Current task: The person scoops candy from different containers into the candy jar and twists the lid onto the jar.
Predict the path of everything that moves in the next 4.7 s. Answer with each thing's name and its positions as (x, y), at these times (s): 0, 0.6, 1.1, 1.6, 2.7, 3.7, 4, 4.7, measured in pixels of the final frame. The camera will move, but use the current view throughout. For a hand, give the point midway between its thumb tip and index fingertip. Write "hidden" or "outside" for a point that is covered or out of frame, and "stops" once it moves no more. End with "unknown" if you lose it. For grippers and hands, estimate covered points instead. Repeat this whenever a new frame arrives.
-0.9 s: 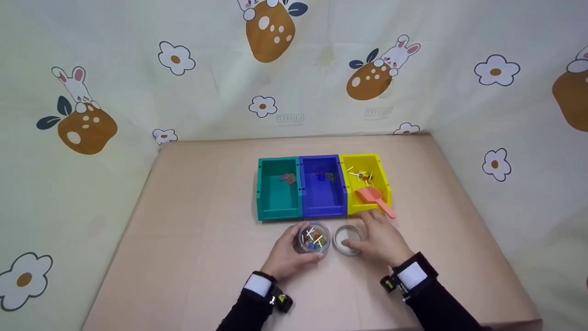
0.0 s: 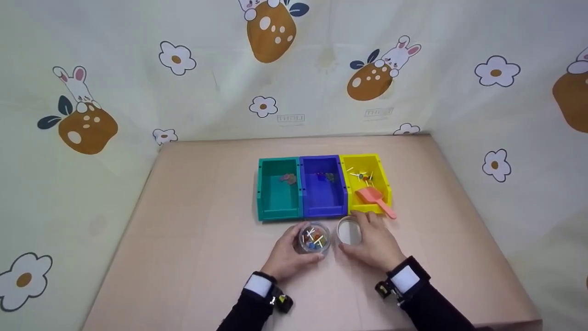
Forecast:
round white jar lid: (349, 232) (344, 218) (342, 220) (323, 226) (314, 235) stops
right hand: (341, 230) (337, 217) (337, 224) (325, 242) (308, 239) (310, 251) stops

